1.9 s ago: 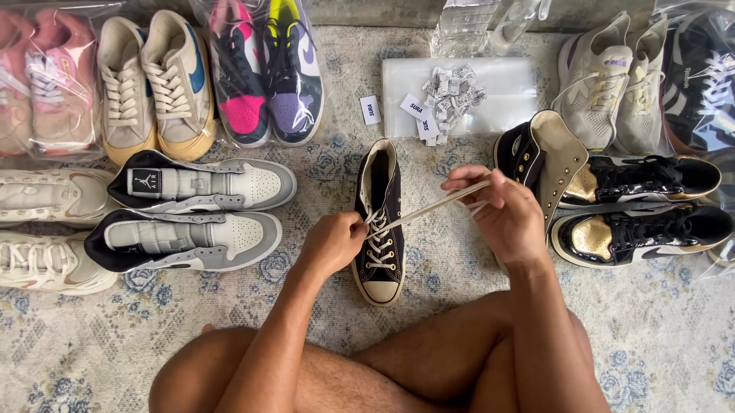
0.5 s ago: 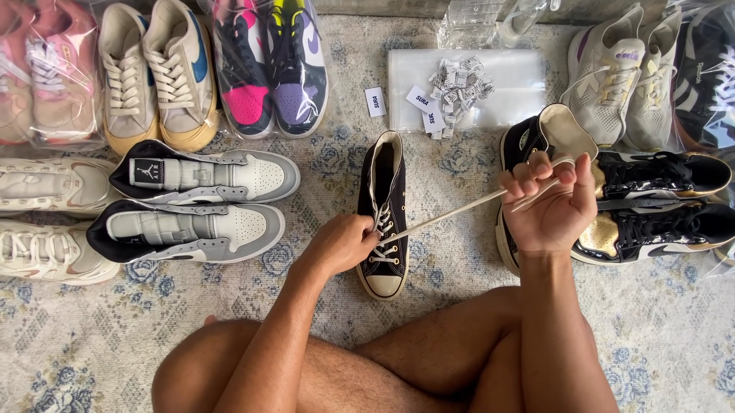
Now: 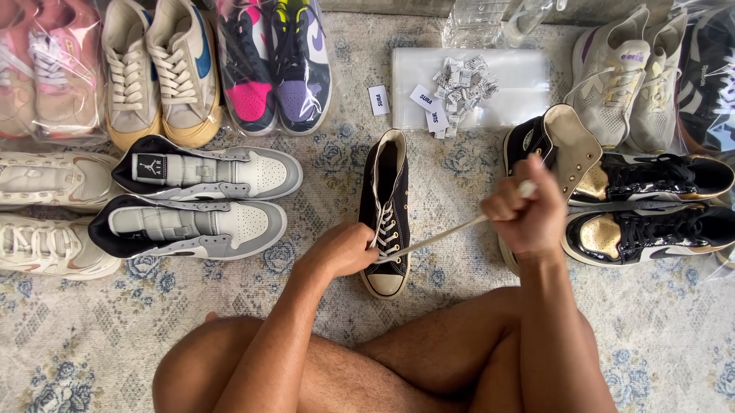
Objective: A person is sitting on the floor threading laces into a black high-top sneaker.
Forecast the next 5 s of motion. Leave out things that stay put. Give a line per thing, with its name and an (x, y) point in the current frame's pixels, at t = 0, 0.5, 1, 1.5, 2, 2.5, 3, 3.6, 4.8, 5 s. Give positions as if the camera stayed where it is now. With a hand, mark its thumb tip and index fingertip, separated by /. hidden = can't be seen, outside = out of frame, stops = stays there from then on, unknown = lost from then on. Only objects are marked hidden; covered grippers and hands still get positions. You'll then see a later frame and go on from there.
off-white shoelace: (433, 240) (383, 234) (380, 227) (383, 230) (383, 240) (385, 241) (390, 244) (385, 226) (365, 240) (353, 234)
left hand: (373, 257)/(359, 266) (392, 286)/(385, 299) (365, 224)/(363, 231) (375, 229)/(376, 235) (379, 220)/(385, 226) (387, 231)/(386, 240) (383, 237)/(384, 238) (393, 268)/(394, 272) (292, 261)/(273, 280) (260, 236)/(248, 263)
right hand: (531, 169)/(535, 195) (376, 236)/(396, 250) (373, 241)/(389, 252) (369, 265)/(383, 280) (381, 278)/(394, 302) (384, 281)/(397, 303) (406, 247)/(410, 251) (388, 234)/(392, 240) (400, 226)/(404, 234) (400, 227)/(403, 235)

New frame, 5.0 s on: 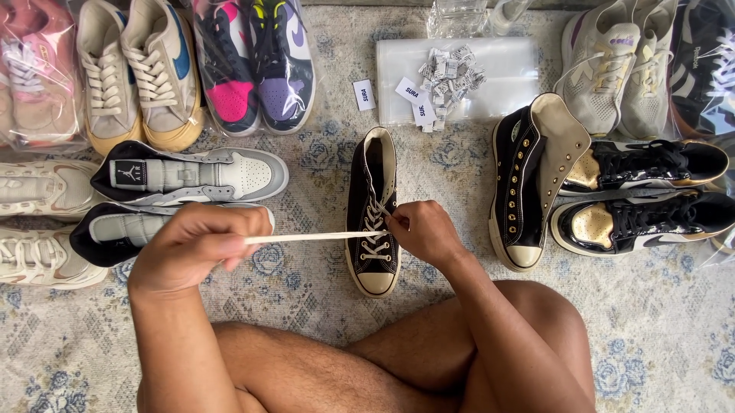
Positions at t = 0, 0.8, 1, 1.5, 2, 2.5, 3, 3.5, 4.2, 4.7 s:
off-white shoelace: (339, 235) (298, 218) (330, 208) (361, 226) (372, 224) (376, 232) stops
left hand: (241, 241)/(231, 269) (55, 167)/(92, 210) (204, 150)/(225, 159) (312, 257)/(292, 263) (372, 221)/(366, 221) (368, 210)/(373, 217) (351, 194)/(355, 205) (334, 185)/(340, 202) (336, 219)/(329, 236) (348, 253)/(343, 263)
right hand: (392, 223)/(396, 231) (394, 225)/(398, 235) (394, 227)/(396, 230) (387, 233)/(390, 236) (370, 246)/(383, 247) (386, 249)/(390, 248) (405, 241)/(399, 246) (458, 210)/(456, 234) (418, 204)/(425, 216) (394, 231)/(399, 235)

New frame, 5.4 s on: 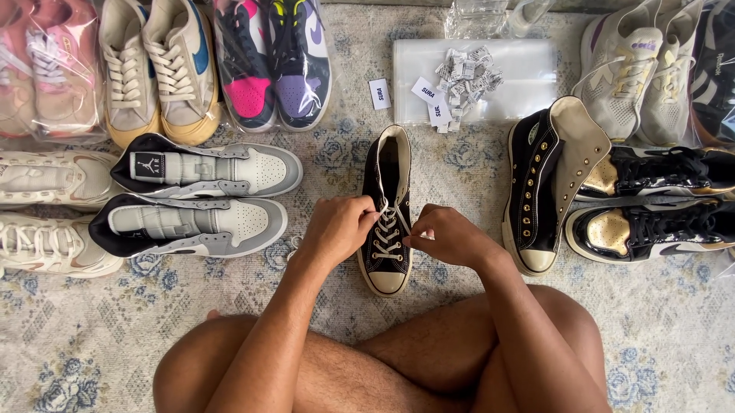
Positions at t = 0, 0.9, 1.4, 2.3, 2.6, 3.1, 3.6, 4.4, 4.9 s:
left hand: (372, 216)/(368, 221) (373, 207)/(368, 213) (372, 206)/(367, 211) (369, 201)/(370, 209) (371, 206)/(371, 215) (390, 234)/(389, 243) (376, 208)/(386, 183) (391, 234)/(398, 228) (390, 231)/(394, 230)
right hand: (411, 241)/(414, 246) (409, 251)/(408, 255) (419, 235)/(423, 247) (419, 239)/(415, 248) (416, 253)/(421, 247) (388, 226)/(382, 216) (406, 224)/(405, 221) (406, 232)/(402, 228) (404, 233)/(400, 228)

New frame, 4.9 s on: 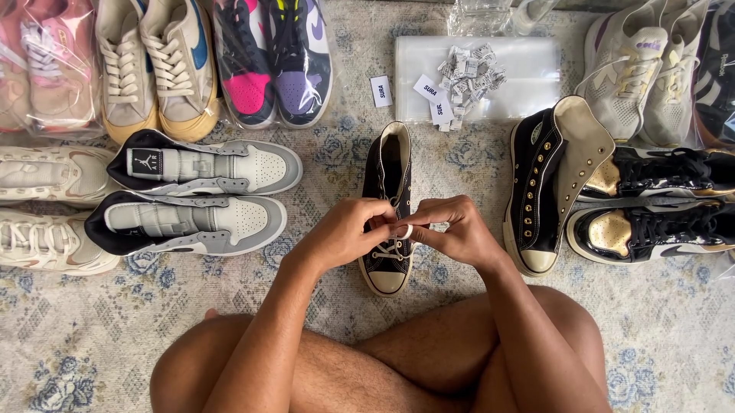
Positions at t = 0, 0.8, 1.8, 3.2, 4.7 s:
off-white shoelace: (393, 235) (396, 235) (386, 231) (388, 215) (389, 230)
left hand: (391, 230)/(395, 229) (400, 239)/(403, 233) (307, 249)/(314, 243) (337, 250)/(330, 258) (390, 222)/(385, 239)
right hand: (404, 232)/(400, 227) (410, 239)/(407, 235) (434, 222)/(435, 219) (488, 153)/(476, 160) (416, 213)/(417, 180)

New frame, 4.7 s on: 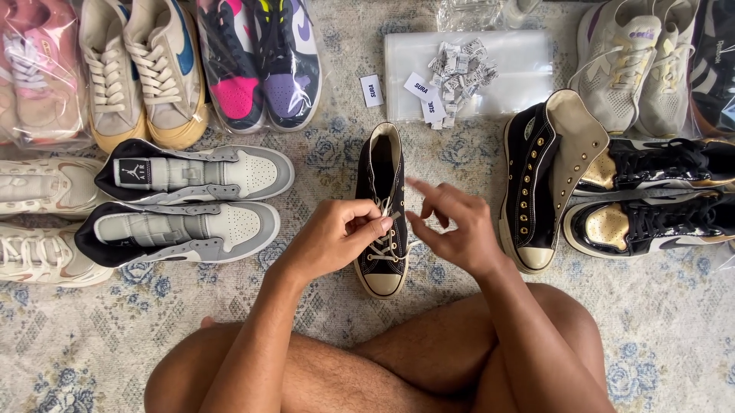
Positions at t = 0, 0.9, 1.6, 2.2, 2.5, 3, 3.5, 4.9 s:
black high-top sneaker: (380, 209) (382, 208) (385, 214) (390, 211) (394, 209) (396, 204) (386, 211) (386, 214)
off-white shoelace: (384, 232) (387, 223) (386, 230) (394, 225) (396, 223) (393, 229) (386, 225) (388, 232)
left hand: (384, 224)/(379, 240) (378, 195)/(367, 190) (351, 184)/(346, 189) (373, 171)/(380, 153) (378, 171)/(385, 167) (382, 187)/(387, 187) (377, 196)/(385, 195) (389, 211)/(377, 200)
right hand: (411, 213)/(411, 180) (426, 189)/(422, 186) (422, 188)/(418, 204) (416, 185)/(413, 200) (417, 185)/(414, 197) (398, 202)/(390, 161) (404, 200)/(394, 182) (403, 190)/(398, 188)

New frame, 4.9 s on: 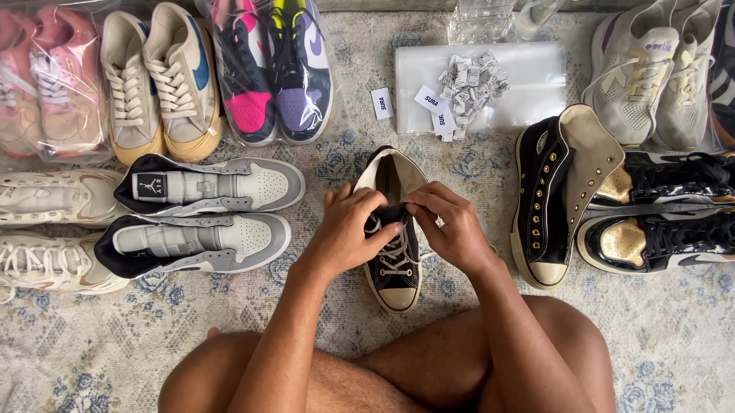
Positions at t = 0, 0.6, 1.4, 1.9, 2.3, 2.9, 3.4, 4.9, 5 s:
off-white shoelace: (395, 248) (395, 244) (395, 242) (396, 241) (400, 245) (401, 248) (407, 246) (430, 239) (435, 231)
left hand: (397, 226)/(384, 214) (388, 209)/(381, 201) (388, 208)/(376, 175) (391, 205)/(376, 211) (385, 208)/(385, 194) (396, 218)/(400, 199) (401, 217)/(404, 194) (385, 196)/(386, 207) (385, 196)/(386, 208)
right hand: (410, 205)/(405, 204) (414, 200)/(407, 198) (415, 203)/(406, 200) (413, 203)/(404, 203) (411, 205)/(401, 205) (414, 203)/(406, 199) (414, 203)/(407, 201) (535, 163)/(541, 152) (561, 159)/(565, 148)

